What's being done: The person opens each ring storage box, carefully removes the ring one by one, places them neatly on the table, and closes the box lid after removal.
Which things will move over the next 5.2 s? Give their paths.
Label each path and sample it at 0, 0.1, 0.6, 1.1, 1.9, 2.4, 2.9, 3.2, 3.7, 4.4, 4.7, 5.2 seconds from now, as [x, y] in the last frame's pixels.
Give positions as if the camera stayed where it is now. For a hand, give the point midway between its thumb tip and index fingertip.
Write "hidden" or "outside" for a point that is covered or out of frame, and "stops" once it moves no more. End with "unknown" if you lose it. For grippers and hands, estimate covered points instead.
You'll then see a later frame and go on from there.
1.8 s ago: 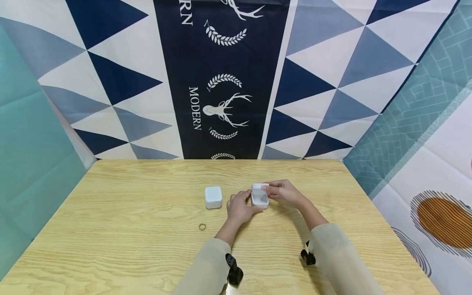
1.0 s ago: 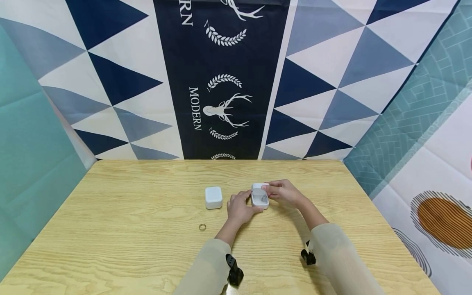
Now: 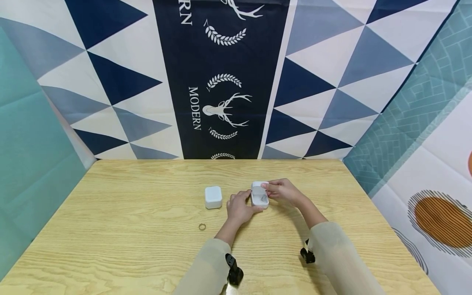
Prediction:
right hand: [271, 185] [271, 185] [271, 185] [272, 183] [278, 190] [276, 194] [273, 197] stops

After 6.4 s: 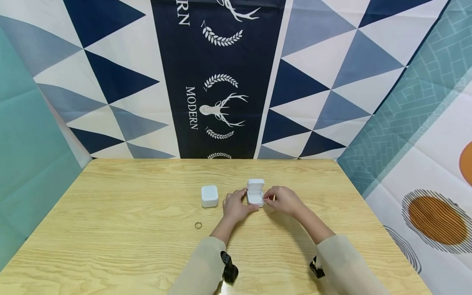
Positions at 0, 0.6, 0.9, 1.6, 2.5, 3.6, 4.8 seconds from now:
silver ring: [263, 201] [263, 202] [263, 202] [261, 205] [259, 209] [256, 212] [254, 216]
right hand: [272, 200] [272, 202] [272, 202] [270, 205] [268, 210] [265, 214] [263, 217]

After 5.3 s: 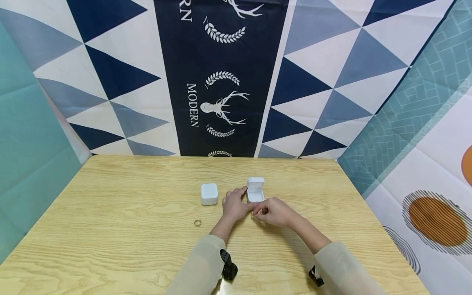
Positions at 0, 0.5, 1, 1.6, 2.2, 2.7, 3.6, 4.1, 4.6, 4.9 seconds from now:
right hand: [262, 218] [261, 219] [260, 221] [258, 222] [258, 222] [258, 222] [259, 221] [264, 212] [272, 197] [277, 190]

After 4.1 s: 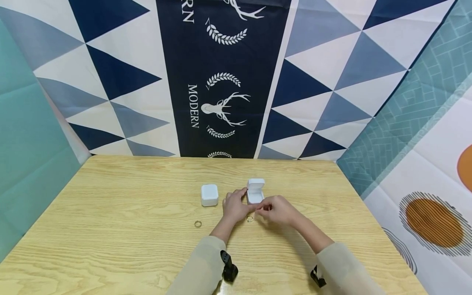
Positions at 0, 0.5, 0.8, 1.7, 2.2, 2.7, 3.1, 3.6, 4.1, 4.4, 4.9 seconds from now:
right hand: [264, 213] [272, 198] [277, 191] [279, 179] [273, 178] [270, 178] [267, 179] [268, 180] [268, 183] stops

